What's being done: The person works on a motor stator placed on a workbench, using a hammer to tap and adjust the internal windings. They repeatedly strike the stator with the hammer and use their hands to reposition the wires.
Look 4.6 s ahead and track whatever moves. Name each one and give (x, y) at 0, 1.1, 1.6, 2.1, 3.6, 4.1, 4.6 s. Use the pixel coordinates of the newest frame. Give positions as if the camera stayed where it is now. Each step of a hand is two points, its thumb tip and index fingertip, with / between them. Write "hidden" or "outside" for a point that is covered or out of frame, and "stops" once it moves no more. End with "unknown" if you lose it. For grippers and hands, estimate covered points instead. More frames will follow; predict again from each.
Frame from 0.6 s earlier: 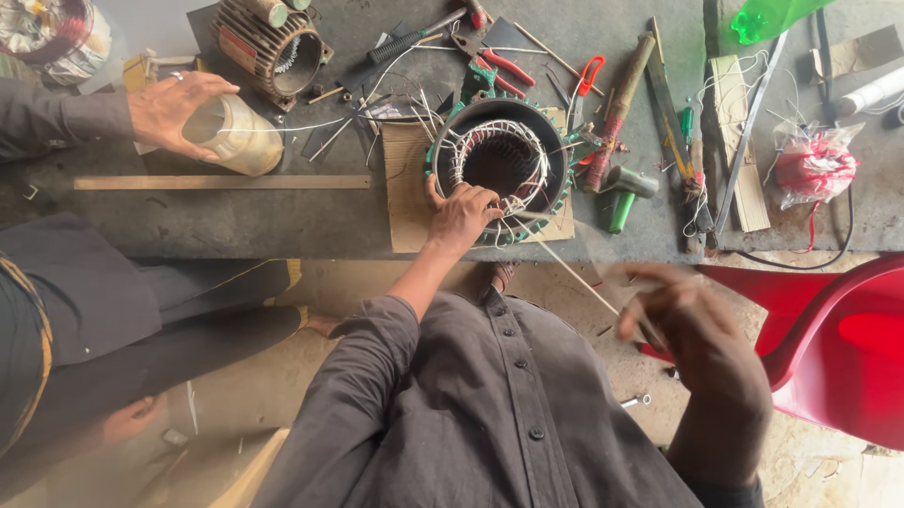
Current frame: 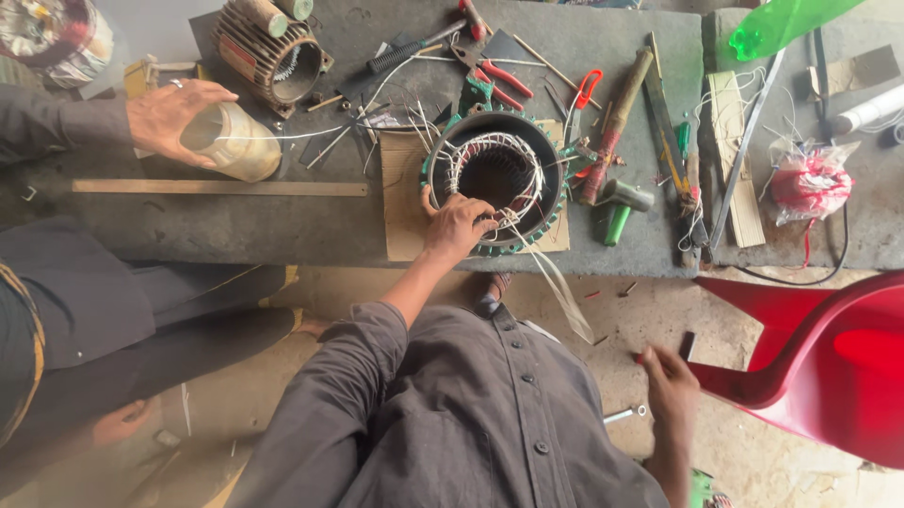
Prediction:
white lacing cord: (551, 279) (514, 261) (515, 240) (516, 227) (515, 243) (521, 222) (516, 230)
left hand: (496, 223)/(492, 216) (503, 227)/(498, 213) (501, 223)/(503, 216) (502, 218)/(500, 216) (520, 223)/(506, 213) stops
right hand: (646, 342)/(643, 343) (563, 260)/(569, 249) (519, 225)/(527, 231) (527, 156)/(521, 171) (515, 196)/(520, 198) (529, 216)/(539, 210) (533, 222)/(534, 225)

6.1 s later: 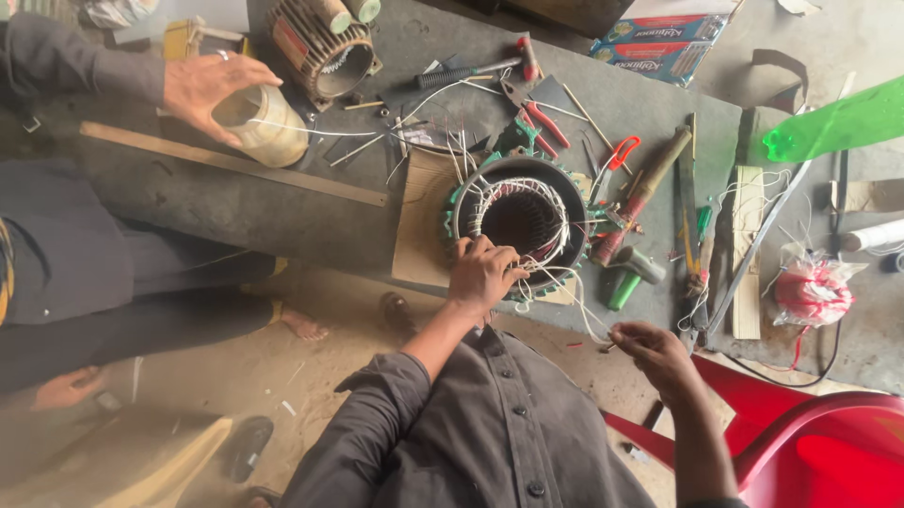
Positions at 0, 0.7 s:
white lacing cord: (573, 285) (522, 290)
right hand: (611, 334)/(612, 328) (529, 255)/(538, 257)

